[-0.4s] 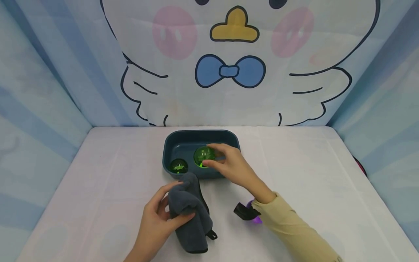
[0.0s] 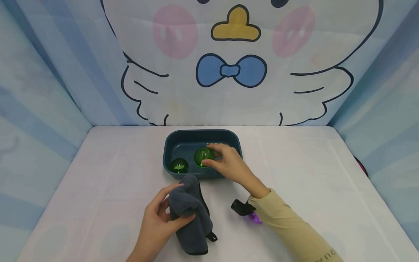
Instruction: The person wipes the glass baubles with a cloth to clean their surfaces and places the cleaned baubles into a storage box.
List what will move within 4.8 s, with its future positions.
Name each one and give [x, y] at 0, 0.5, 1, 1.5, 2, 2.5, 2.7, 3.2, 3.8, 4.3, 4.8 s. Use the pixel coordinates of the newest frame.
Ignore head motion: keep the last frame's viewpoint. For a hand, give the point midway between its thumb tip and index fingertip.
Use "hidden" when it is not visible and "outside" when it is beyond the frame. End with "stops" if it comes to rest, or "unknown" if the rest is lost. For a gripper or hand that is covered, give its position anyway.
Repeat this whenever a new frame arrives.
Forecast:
green glass ball: [204, 157] [209, 162] [209, 164] [207, 165] [205, 163] [188, 151] stops
purple glass ball: [256, 215] [256, 215] [256, 215] [256, 215] [256, 215] [256, 215] [256, 215] [256, 215] [256, 215] [258, 210] [253, 204]
right hand: [205, 155] [207, 158] [207, 161] [205, 160] [208, 159] [219, 162] [224, 166] [237, 184] [247, 205] [248, 213] [244, 204]

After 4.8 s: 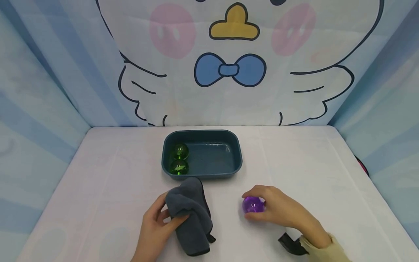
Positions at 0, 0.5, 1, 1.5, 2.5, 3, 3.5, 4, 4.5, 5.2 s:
purple glass ball: [253, 207] [238, 184] [222, 186] [218, 185] [215, 182] [216, 183] [214, 186] [210, 184] [213, 187] [209, 186]
dark grey cloth: [190, 215] [199, 206] [206, 203] [209, 201] [208, 196] [210, 197] [206, 199] stops
left hand: [186, 198] [196, 192] [203, 191] [207, 191] [211, 186] [212, 188] [211, 191] stops
right hand: [244, 206] [230, 182] [216, 182] [211, 180] [215, 177] [215, 179] [216, 183] [218, 195] [220, 188] [217, 195]

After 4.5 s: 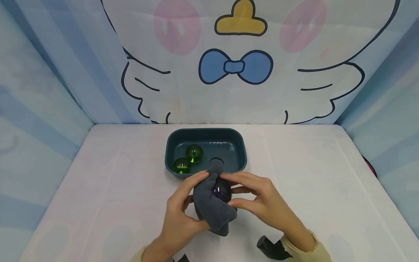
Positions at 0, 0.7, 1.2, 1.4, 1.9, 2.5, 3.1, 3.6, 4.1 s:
right hand: [225, 189] [223, 196] [225, 190] [224, 189] [222, 200] [226, 191] [221, 198] [222, 192] [223, 191]

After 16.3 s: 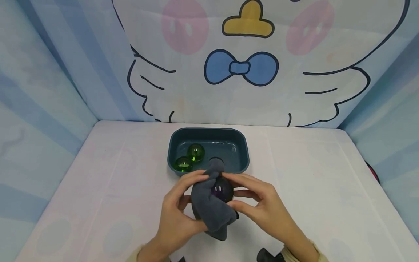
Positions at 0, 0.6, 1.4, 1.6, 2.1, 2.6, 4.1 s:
right hand: [226, 187] [226, 192] [225, 196] [225, 196] [226, 189] [224, 199] [226, 197]

